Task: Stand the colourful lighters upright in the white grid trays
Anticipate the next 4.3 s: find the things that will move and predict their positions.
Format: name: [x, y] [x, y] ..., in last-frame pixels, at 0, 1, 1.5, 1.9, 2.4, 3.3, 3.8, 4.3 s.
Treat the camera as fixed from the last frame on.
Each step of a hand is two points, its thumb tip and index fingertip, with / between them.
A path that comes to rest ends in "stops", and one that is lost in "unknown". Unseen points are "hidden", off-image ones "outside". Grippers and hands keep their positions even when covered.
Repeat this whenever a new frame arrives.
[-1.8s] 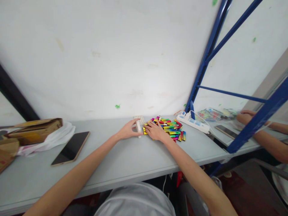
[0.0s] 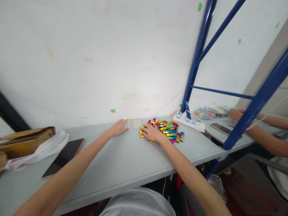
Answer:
white grid tray: [137, 123] [134, 122] [134, 122] [135, 123] [136, 123] [122, 150] [133, 142] [137, 143]
red and gold lighter: hidden hidden hidden hidden [156, 122] [148, 124] [148, 126] [145, 125]
left hand: [130, 128]/[128, 121] [132, 127]/[132, 126] [132, 128]/[131, 126] [132, 128]/[131, 126] [134, 126]/[134, 125] [122, 164]/[123, 146] [131, 149]/[133, 137] [135, 152]/[136, 138]
right hand: [142, 132]/[140, 131] [142, 132]/[140, 131] [142, 132]/[140, 131] [146, 125]/[144, 124] [155, 123]/[154, 123] [148, 119]/[149, 119] [144, 119]/[144, 121] [142, 122]/[142, 124]

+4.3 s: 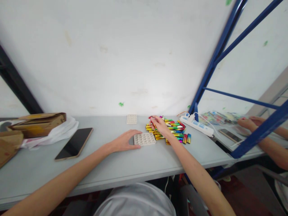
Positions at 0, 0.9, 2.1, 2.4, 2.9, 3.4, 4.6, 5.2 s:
red and gold lighter: [153, 122] hidden [135, 131] stops

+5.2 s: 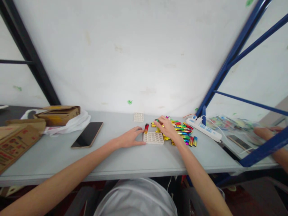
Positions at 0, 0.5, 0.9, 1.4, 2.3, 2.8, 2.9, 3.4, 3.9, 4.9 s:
green and gold lighter: [160, 123] [148, 131] stops
red and gold lighter: hidden hidden hidden [158, 126] [160, 122] [158, 124] [158, 124] [158, 125] [157, 126] [152, 129]
right hand: [154, 122]/[158, 127] [145, 131]/[149, 134] [155, 123]/[155, 126] [155, 128]/[154, 125] [155, 122]/[156, 122] [155, 119]/[154, 124] [155, 118]/[155, 125] [155, 118]/[158, 127] [155, 120]/[159, 128] [149, 126]/[150, 126]

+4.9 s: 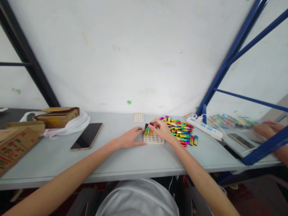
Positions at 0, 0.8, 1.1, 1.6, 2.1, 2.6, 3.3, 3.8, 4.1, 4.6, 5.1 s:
red and gold lighter: [152, 129] [146, 131] stops
red and gold lighter: hidden [160, 124] [159, 125] [159, 117] [161, 119] [162, 122] [160, 123] [160, 122] [157, 126] [147, 135] [147, 135]
right hand: [148, 126]/[150, 126] [157, 124]/[157, 123] [159, 127]/[157, 126] [160, 116]/[158, 118] [162, 114]/[160, 118] [162, 113]/[162, 125] [159, 114]/[162, 126] [161, 114]/[157, 123] [155, 118]/[154, 121] [146, 131]/[149, 129] [145, 132]/[149, 130]

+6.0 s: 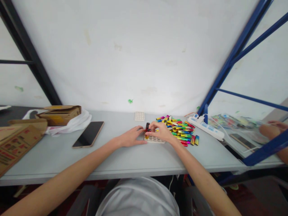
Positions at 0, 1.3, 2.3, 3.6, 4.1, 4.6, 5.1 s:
blue and gold lighter: hidden [159, 118] [162, 119] [158, 120] [151, 134] [147, 134] [145, 136]
right hand: [145, 135]/[150, 131] [157, 120]/[156, 120] [157, 116]/[159, 123] [154, 119]/[155, 123] [150, 134]/[154, 138] [145, 136]/[150, 138] [157, 117]/[159, 115]

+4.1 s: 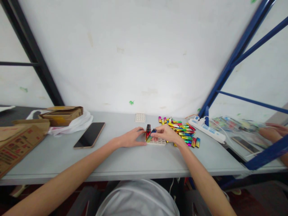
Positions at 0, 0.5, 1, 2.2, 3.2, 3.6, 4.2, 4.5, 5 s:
blue and gold lighter: [151, 136] [148, 135] [145, 137] stops
magenta and gold lighter: [160, 120] [160, 120] [159, 118] [160, 119] [157, 123] [154, 125] [150, 128] stops
right hand: [151, 135]/[155, 140] [146, 138]/[151, 139] [158, 119]/[160, 116] [156, 115]/[156, 125] [150, 121]/[156, 127] unknown

